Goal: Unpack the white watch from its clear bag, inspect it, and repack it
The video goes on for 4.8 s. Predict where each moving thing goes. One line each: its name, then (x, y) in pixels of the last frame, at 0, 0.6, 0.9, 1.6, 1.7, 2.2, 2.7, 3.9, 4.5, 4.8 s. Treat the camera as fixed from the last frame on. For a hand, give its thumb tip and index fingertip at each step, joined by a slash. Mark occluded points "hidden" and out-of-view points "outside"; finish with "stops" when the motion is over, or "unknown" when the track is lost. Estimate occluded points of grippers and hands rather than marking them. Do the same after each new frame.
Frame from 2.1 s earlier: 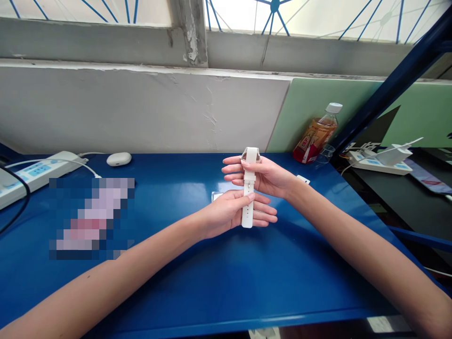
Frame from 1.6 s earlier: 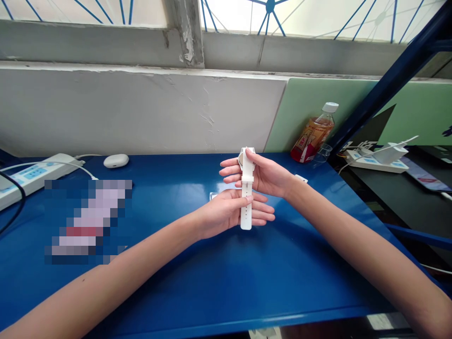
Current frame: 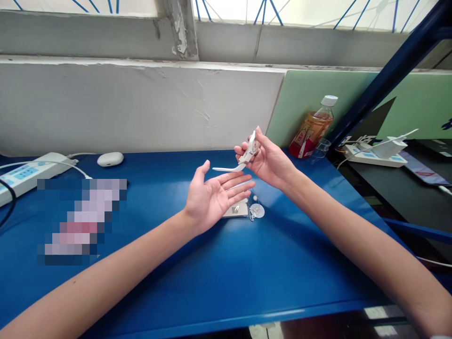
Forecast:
white wristwatch: (248, 153) (242, 178) (247, 181) (246, 180) (246, 180) (245, 179) (234, 163) (258, 188) (264, 194) (257, 196)
clear plastic bag with white label: (237, 209) (237, 209) (237, 209) (237, 209) (237, 209) (237, 209) (237, 209) (236, 204) (229, 204) (230, 202)
left hand: (213, 160)/(244, 170) (261, 192)/(264, 191) (262, 190)/(266, 198) (252, 189)/(262, 196) (251, 188)/(261, 195) (250, 186)/(263, 197) (240, 173)/(248, 179) (241, 212)/(241, 180) (234, 219)/(230, 190) (234, 214)/(230, 193)
right hand: (255, 125)/(252, 140) (232, 152)/(229, 167) (245, 134)/(222, 158) (248, 130)/(221, 156) (247, 130)/(220, 157) (249, 128)/(221, 159) (247, 132)/(233, 145) (263, 185)/(260, 181) (272, 188)/(266, 188) (261, 191)/(259, 191)

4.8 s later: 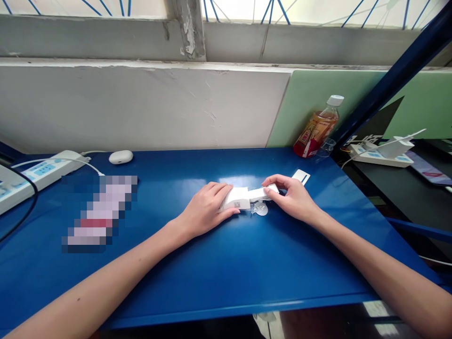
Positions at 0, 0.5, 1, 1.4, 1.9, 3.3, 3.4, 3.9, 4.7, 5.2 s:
right hand: (266, 189)/(264, 189) (262, 193)/(261, 191) (266, 202)/(256, 200) (267, 200)/(263, 192) (258, 204)/(255, 198) (261, 213)/(249, 186) (261, 212)/(248, 188) (265, 201)/(254, 187) (256, 216)/(244, 198) (253, 213)/(247, 195)

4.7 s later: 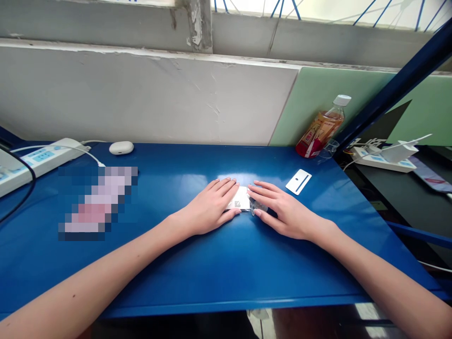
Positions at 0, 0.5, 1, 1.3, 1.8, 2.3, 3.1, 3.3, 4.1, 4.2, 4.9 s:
white wristwatch: hidden hidden hidden hidden hidden hidden (258, 190) (261, 191) (246, 199) stops
clear plastic bag with white label: (239, 199) (239, 199) (240, 200) (240, 199) (239, 199) (241, 198) (256, 192) (259, 194) (247, 204) stops
left hand: (241, 211)/(239, 187) (241, 212)/(240, 187) (240, 211)/(239, 187) (240, 212)/(239, 187) (242, 212)/(240, 188) (241, 210)/(245, 188) (231, 198)/(241, 181) (229, 195)/(236, 176) (243, 222)/(241, 183) (242, 220)/(238, 182) (240, 227)/(240, 183)
right hand: (255, 213)/(244, 194) (253, 210)/(247, 192) (253, 211)/(246, 194) (248, 224)/(246, 194) (245, 223)/(241, 194) (265, 193)/(251, 186) (276, 183)/(273, 183) (276, 178)/(277, 180) (257, 204)/(252, 182) (254, 217)/(250, 184) (253, 226)/(248, 182)

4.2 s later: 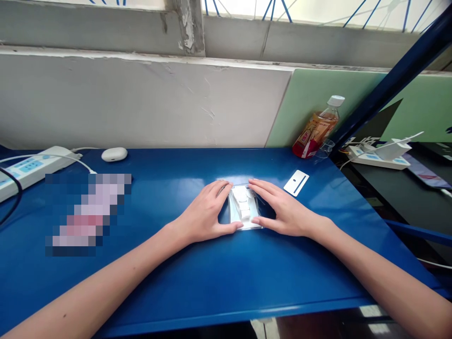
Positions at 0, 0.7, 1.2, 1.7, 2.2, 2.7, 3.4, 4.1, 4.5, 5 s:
clear plastic bag with white label: (244, 207) (243, 208) (243, 208) (243, 208) (242, 207) (242, 207) (236, 199) (236, 203) stops
left hand: (241, 225)/(236, 186) (239, 232)/(238, 187) (239, 231)/(236, 187) (239, 231)/(237, 188) (239, 229)/(236, 186) (238, 229)/(235, 187) (227, 201)/(228, 187) (230, 220)/(228, 187) (228, 224)/(225, 188) (229, 220)/(228, 187)
right hand: (253, 221)/(248, 187) (253, 231)/(246, 185) stops

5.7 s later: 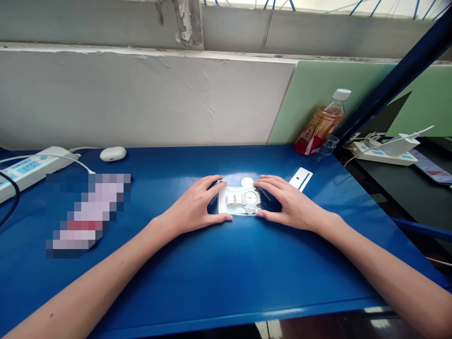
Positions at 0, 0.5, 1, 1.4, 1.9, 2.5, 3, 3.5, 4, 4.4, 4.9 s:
white wristwatch: (244, 199) (244, 198) (244, 199) (244, 198) (244, 197) (247, 208) hidden hidden hidden hidden hidden
left hand: (232, 220)/(228, 185) (233, 218)/(230, 187) (233, 218)/(228, 180) (233, 215)/(227, 173) (233, 213)/(234, 188) (230, 209)/(238, 206) (238, 223)/(239, 189) (239, 219)/(235, 189) (230, 225)/(230, 187) (230, 224)/(228, 185) (230, 221)/(230, 185)
right hand: (257, 214)/(251, 185) (258, 214)/(249, 186) (258, 217)/(249, 185) (258, 213)/(254, 178) (257, 219)/(250, 189) (264, 207)/(258, 203) (262, 195)/(257, 188) (257, 220)/(247, 194) (257, 219)/(250, 190) (256, 219)/(251, 188) (258, 219)/(253, 184)

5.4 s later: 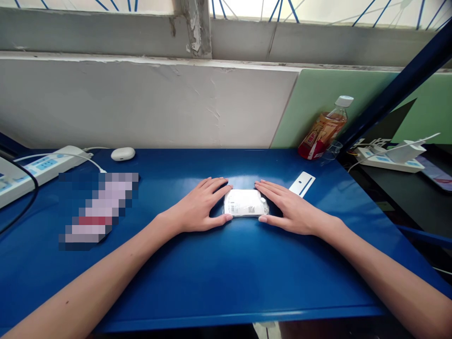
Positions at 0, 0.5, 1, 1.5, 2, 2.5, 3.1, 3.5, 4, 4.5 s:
left hand: (231, 217)/(235, 190) (234, 211)/(234, 188) (243, 218)/(243, 192) (242, 219)/(243, 192) (240, 219)/(242, 194) (232, 214)/(238, 188) (240, 214)/(239, 187) stops
right hand: (260, 220)/(253, 187) (259, 220)/(255, 187) (261, 209)/(254, 192) (265, 203)/(254, 193) (269, 202)/(254, 190) (265, 202)/(253, 194) (260, 208)/(253, 197) (259, 207)/(254, 200) (263, 204)/(256, 197) (268, 205)/(262, 198)

